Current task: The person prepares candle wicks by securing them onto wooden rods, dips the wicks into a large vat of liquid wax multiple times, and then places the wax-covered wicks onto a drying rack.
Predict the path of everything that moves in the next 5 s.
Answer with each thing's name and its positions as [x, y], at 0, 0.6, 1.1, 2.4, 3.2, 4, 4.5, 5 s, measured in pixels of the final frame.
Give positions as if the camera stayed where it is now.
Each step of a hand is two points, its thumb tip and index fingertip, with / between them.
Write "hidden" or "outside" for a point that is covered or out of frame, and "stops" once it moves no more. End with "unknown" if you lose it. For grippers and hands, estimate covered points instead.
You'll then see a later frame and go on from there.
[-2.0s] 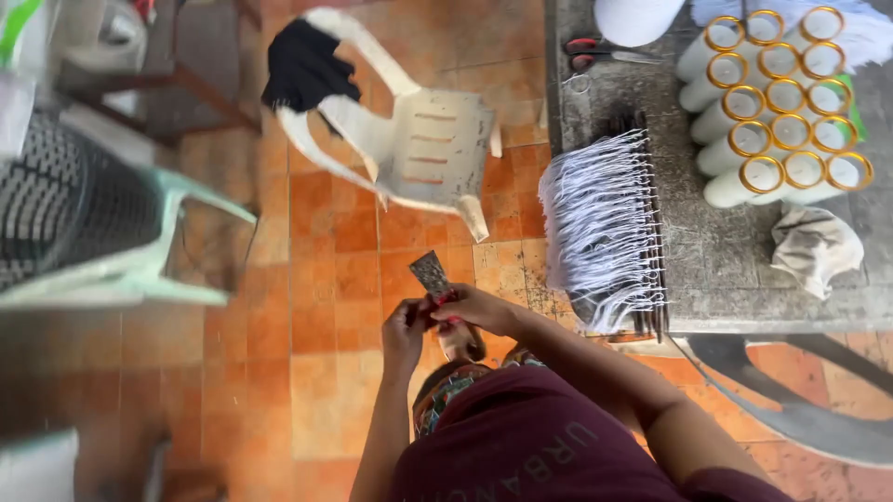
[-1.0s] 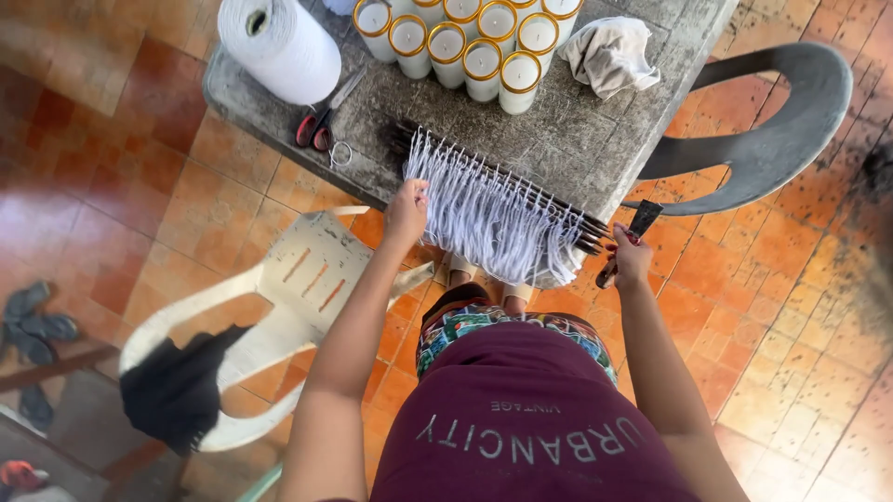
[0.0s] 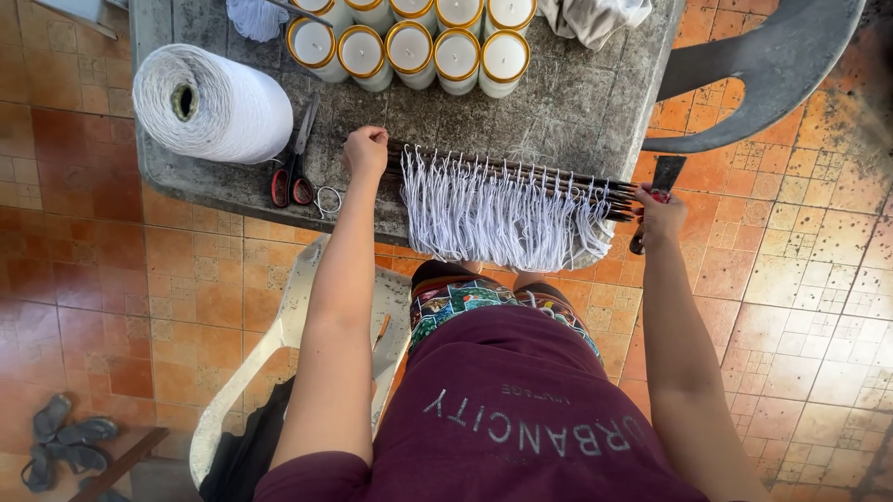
metal scraper with red and wooden handle: [656, 199] [651, 199] [659, 189] [642, 222] [649, 226] [651, 227] [652, 229] [654, 220]
left hand: [382, 137]/[383, 135] [385, 146]/[381, 139] [386, 144]/[382, 136] [384, 155]/[380, 146] [378, 162]/[374, 162] [390, 158]/[390, 152] [391, 161]/[391, 151] [394, 158]/[381, 147]
right hand: [639, 192]/[642, 190] [637, 192]/[640, 189] [640, 183]/[646, 180] [630, 208]/[632, 208] [635, 214]/[642, 219] [640, 211]/[645, 214] [647, 211]/[647, 220] [644, 204]/[657, 212]

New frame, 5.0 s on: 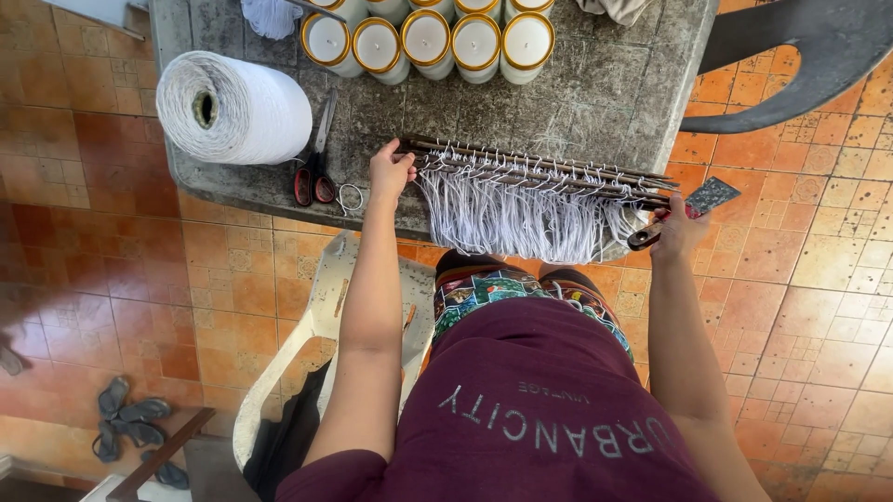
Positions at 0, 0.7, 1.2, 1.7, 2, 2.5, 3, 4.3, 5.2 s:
metal scraper with red and wooden handle: [687, 212] [690, 216] [703, 260] [703, 255] [716, 269] [844, 371] outside outside outside
bunch of wooden rods with white wicks: [537, 181] [539, 180] [537, 200] [538, 194] [542, 201] [619, 265] outside outside hidden
left hand: [410, 154]/[396, 143] [409, 149]/[403, 143] [403, 170]/[400, 175] [413, 172]/[402, 165] [414, 169]/[414, 154] [497, 245]/[495, 247] outside outside unknown
right hand: [676, 194]/[690, 203] [677, 199]/[679, 203] [688, 244]/[689, 251] [690, 240]/[687, 248] [703, 251]/[700, 258] [840, 350]/[829, 358] outside outside unknown

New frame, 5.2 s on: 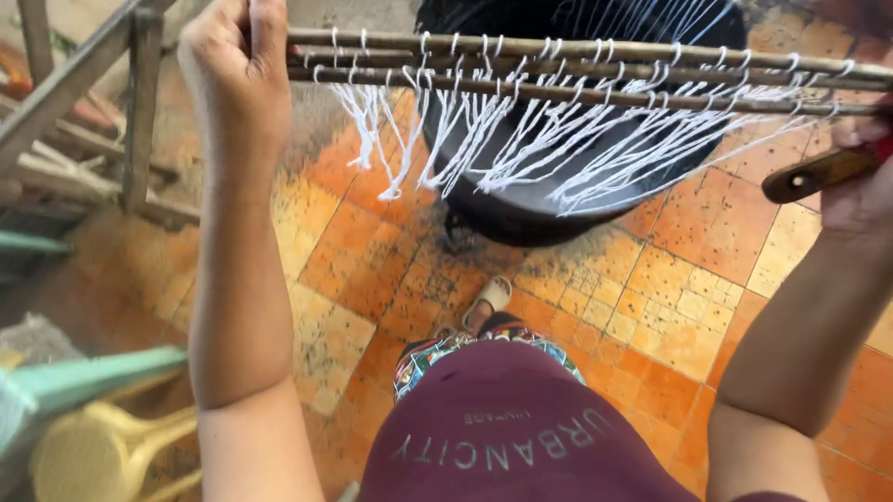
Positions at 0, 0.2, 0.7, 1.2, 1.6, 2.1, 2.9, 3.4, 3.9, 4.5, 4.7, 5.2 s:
metal scraper with red and wooden handle: [858, 156] [878, 127] [666, 212] [654, 240] [657, 246] [561, 134] [306, 124] [274, 159] [287, 206] [289, 155] [324, 78] [443, 123]
bunch of wooden rods with white wicks: [572, 72] [613, 25] [525, 170] [517, 202] [514, 189] [515, 175] stops
left hand: outside/[256, 67] outside [416, 71]/[411, 99] [412, 107]/[402, 118] [402, 99]/[397, 114] [438, 82]/[429, 81] [303, 138]/[300, 122] [276, 176]/[266, 158] [289, 220]/[279, 206] [290, 173]/[284, 153] [318, 90]/[325, 70] [419, 103]/[429, 85]
right hand: outside outside [656, 193]/[659, 199] [648, 222]/[646, 228] [672, 225]/[666, 232] [570, 115]/[569, 118] [529, 97]/[541, 118] [519, 100]/[514, 104] [524, 126]/[538, 58] [463, 82]/[528, 54] [418, 52]/[384, 49] [432, 110]/[446, 83]

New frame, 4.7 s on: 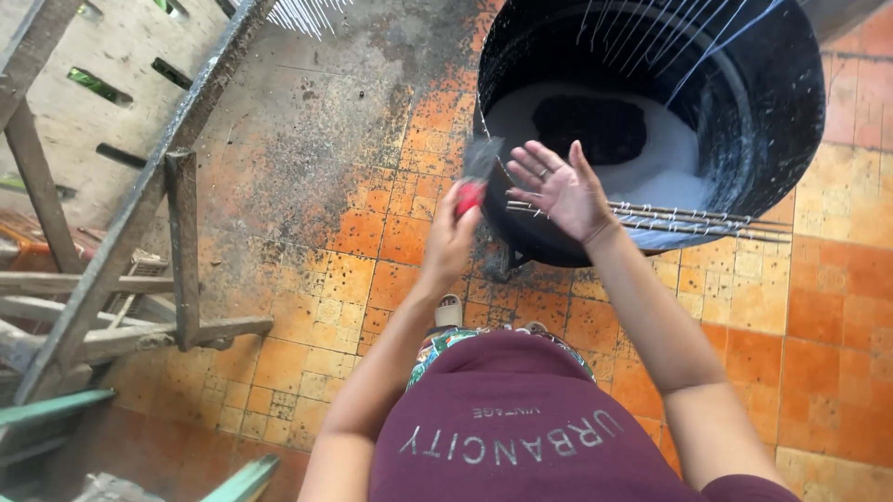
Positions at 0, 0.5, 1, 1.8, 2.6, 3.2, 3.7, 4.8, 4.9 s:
metal scraper with red and wooden handle: [472, 188] [607, 200] [740, 218] [641, 234] [656, 219] [658, 222] [666, 237] [677, 299] [672, 302]
single wooden rod with white wicks: hidden hidden hidden [673, 164] hidden hidden outside [613, 140] [610, 143]
left hand: [476, 204]/[463, 177] [565, 184]/[575, 164] [598, 178]/[595, 173] [622, 168]/[618, 164] unknown
right hand: [580, 141]/[527, 144] [594, 191]/[594, 158] [719, 195]/[703, 191] [649, 237]/[647, 211] [651, 214]/[650, 196] [652, 217]/[653, 201] [658, 226]/[669, 214] [669, 280]/[687, 278] [664, 287]/[683, 285]

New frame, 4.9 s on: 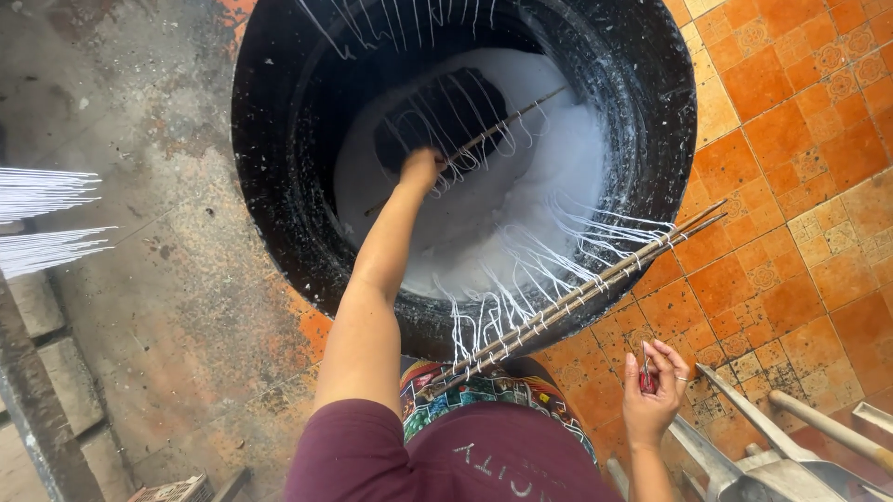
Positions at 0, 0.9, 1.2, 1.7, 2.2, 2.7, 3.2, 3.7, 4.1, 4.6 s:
metal scraper with red and wooden handle: [647, 376] [646, 367] [645, 370] [642, 368] [673, 385] [786, 262] [561, 45] [572, 76] [579, 84] [585, 98]
single wooden rod with white wicks: [467, 148] [467, 142] [464, 138] [460, 136] [458, 148] [453, 102] [455, 97] [464, 125] [472, 125] [467, 149]
left hand: [445, 168]/[444, 165] [442, 162]/[442, 161] [440, 160]/[439, 157] [437, 154]/[433, 158] [441, 165]/[435, 165] [409, 113]/[406, 123] [401, 107]/[405, 113] [481, 129]/[469, 107] [477, 123]/[473, 101] [464, 136]/[452, 127]
right hand: [629, 358]/[646, 344] [629, 349]/[644, 335] [628, 353]/[642, 341] [626, 356]/[638, 343] [680, 368]/[673, 359] [722, 263]/[728, 249] [548, 81]/[565, 70] [549, 118]/[568, 102] [555, 122]/[575, 111] [556, 142]/[577, 127]

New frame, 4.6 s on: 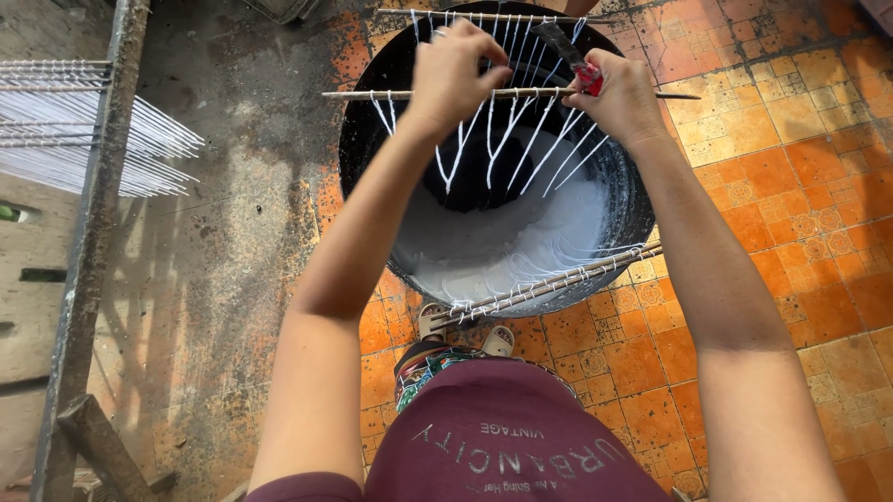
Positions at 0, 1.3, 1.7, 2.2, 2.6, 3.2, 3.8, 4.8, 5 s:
metal scraper with red and wooden handle: [585, 71] [593, 78] [594, 81] [592, 78] [581, 75] [614, 148] [561, 167] [590, 104] [566, 141]
single wooden rod with white wicks: [511, 92] [513, 101] [519, 103] [517, 104] [509, 105] [509, 87] [507, 84] [512, 53] [512, 47]
left hand: [512, 72]/[507, 66] [468, 109]/[467, 94] [459, 106]/[462, 94] [477, 103]/[473, 90] [374, 120]/[376, 127] [364, 117]/[366, 119] [355, 119]/[356, 123] [343, 103]/[349, 108] [341, 101]/[349, 113]
right hand: [565, 101]/[578, 87] [570, 109]/[586, 100] [573, 112]/[587, 100] [570, 110]/[585, 99] [564, 110]/[580, 98] [610, 157]/[609, 157] [560, 174]/[566, 175] [588, 117]/[595, 111] [564, 148]/[568, 154]

